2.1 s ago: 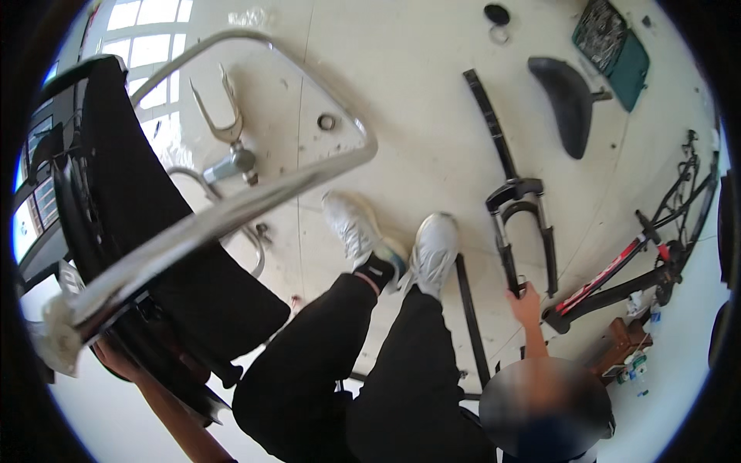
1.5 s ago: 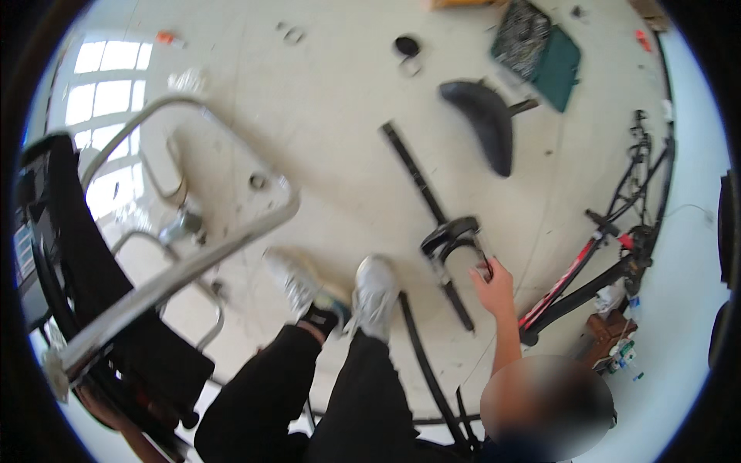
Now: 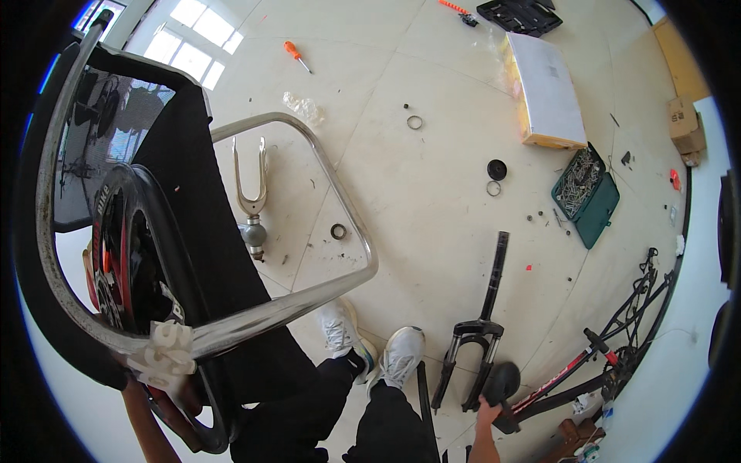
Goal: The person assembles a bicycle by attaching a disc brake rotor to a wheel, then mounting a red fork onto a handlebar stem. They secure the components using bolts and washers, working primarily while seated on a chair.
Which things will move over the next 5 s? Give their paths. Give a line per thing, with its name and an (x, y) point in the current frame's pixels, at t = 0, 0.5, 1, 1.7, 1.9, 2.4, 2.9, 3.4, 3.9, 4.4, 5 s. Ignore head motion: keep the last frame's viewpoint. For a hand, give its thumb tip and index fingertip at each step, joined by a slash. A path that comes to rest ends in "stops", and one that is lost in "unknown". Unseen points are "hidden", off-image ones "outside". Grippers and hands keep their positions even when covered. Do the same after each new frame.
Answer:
black bicycle saddle: (501, 382) (473, 401) (514, 346) (538, 350) stops
bicycle wheel with brake rotor: (145, 289) (140, 279) (145, 274) (152, 252) (143, 250) (135, 227) (159, 245) (139, 318) (130, 319) (134, 318) (139, 317)
black hex key: hidden hidden hidden hidden hidden hidden hidden (154, 386) (132, 308) (137, 299) (138, 307)
left hand: (104, 341)/(103, 326) (108, 337)/(103, 320) (99, 304)/(100, 288) (103, 261)/(108, 250) (99, 253)/(100, 238) (104, 228)/(102, 215) (112, 245)/(108, 232) (135, 317)/(131, 312) (140, 326)/(123, 314) (145, 330)/(123, 306) (142, 321)/(126, 305)
right hand: (481, 395)/(490, 396) (454, 407)/(453, 412) (493, 357)/(496, 354) (491, 368)/(489, 367) (436, 378)/(439, 377) (406, 394)/(410, 389) (410, 387)/(414, 372) (169, 413)/(157, 389) (133, 316)/(132, 298) (140, 308)/(134, 292) (143, 333)/(142, 301)

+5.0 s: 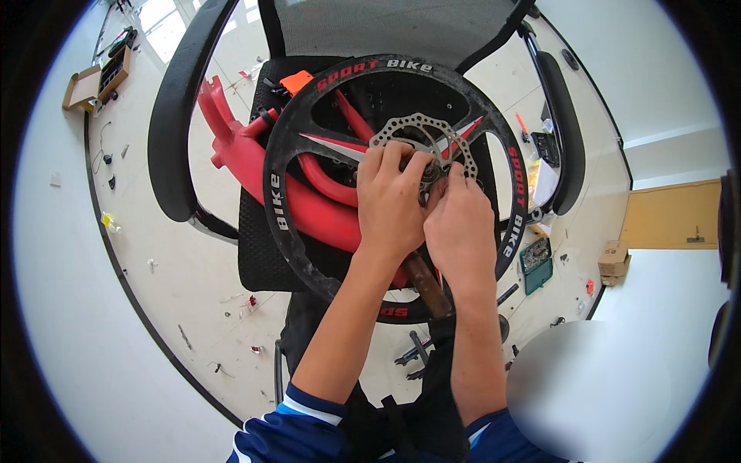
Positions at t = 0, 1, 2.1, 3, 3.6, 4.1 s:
black hex key: (441, 170) (439, 148) (442, 151) (447, 191) (443, 179) (446, 177)
left hand: (435, 182)/(429, 161) (435, 186)/(429, 162) (437, 186)/(431, 161) (409, 175)/(425, 158) stops
right hand: (447, 192)/(454, 170) (457, 156)/(442, 145) (461, 156)/(444, 141) (467, 201)/(453, 177) (465, 193)/(444, 176) (461, 196)/(448, 169)

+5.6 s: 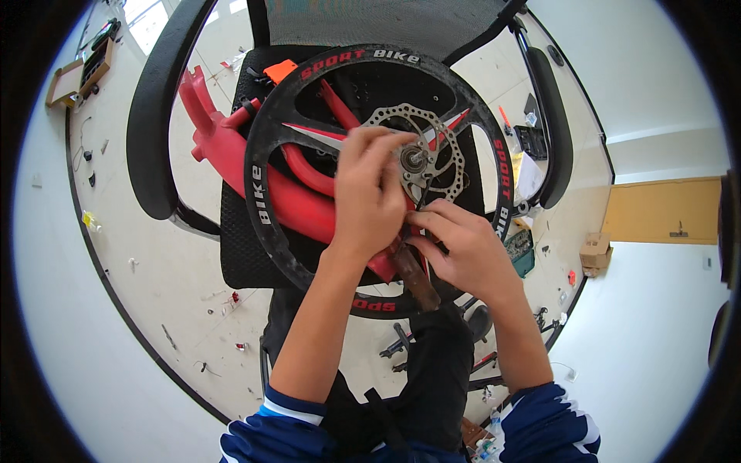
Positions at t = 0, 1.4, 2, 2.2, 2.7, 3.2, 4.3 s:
black hex key: (418, 204) (451, 191) (422, 161) (423, 162) (421, 161) (420, 162) (413, 158)
left hand: (383, 160)/(398, 139) (387, 162)/(353, 119) (386, 161)/(360, 118) stops
right hand: (416, 239)/(412, 215) (445, 202)/(448, 176) (429, 169)/(426, 156) (432, 170)/(425, 156) (434, 170)/(423, 155) (434, 173)/(421, 156) (421, 164)/(417, 159)

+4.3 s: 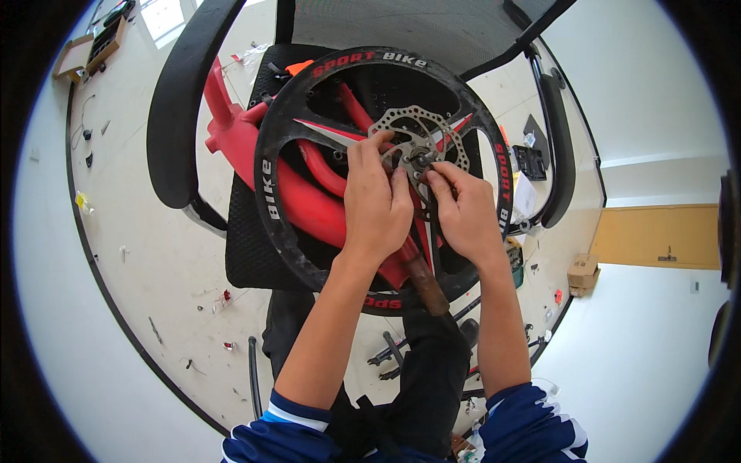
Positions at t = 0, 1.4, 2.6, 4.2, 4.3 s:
bicycle wheel with brake rotor: (409, 166) (405, 167) (385, 162) (296, 152) (297, 153)
black hex key: (427, 170) (420, 197) hidden (416, 198) (417, 195)
left hand: (398, 171)/(388, 136) (380, 152)/(377, 129) (334, 153)/(329, 127) (247, 138)/(248, 109) (252, 137)/(250, 110)
right hand: (435, 176)/(431, 171) (443, 245)/(425, 212) (484, 210)/(486, 185) (416, 211)/(421, 201) (416, 209)/(421, 203)

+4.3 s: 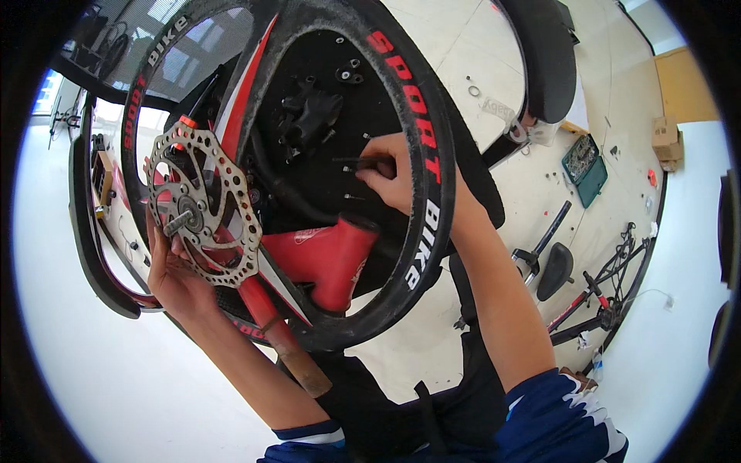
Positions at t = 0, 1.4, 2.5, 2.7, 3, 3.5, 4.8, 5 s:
bicycle wheel with brake rotor: (214, 203) (225, 203) (223, 202) (219, 202) (220, 201) (224, 194) (234, 186) (236, 186)
black hex key: (358, 160) (345, 131) (346, 178) (344, 163) (352, 150) (344, 160) (349, 153) (349, 153)
small silver bolt: (353, 197) (353, 197) (352, 197) (350, 178) (361, 164) hidden (369, 173) (369, 173)
right hand: (366, 179)/(371, 165) (364, 140)/(369, 126) (359, 205)/(368, 188) (360, 181)/(371, 173) (374, 172)/(383, 156) (353, 164)/(368, 145) (412, 111)/(418, 96) (412, 134)/(417, 110)

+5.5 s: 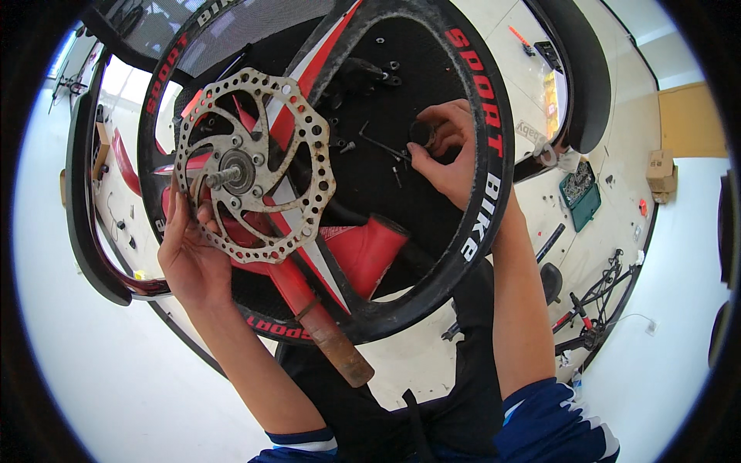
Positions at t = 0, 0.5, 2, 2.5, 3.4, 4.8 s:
bicycle wheel with brake rotor: (255, 172) (277, 163) outside (220, 435) (279, 443) (289, 427)
black spacer ring: (421, 133) (395, 164) hidden hidden hidden hidden
left hand: (174, 207)/(177, 172) (188, 198)/(194, 163) (176, 455)/(148, 430) outside/(223, 439) (273, 445)/(279, 445) (279, 441)/(279, 441)

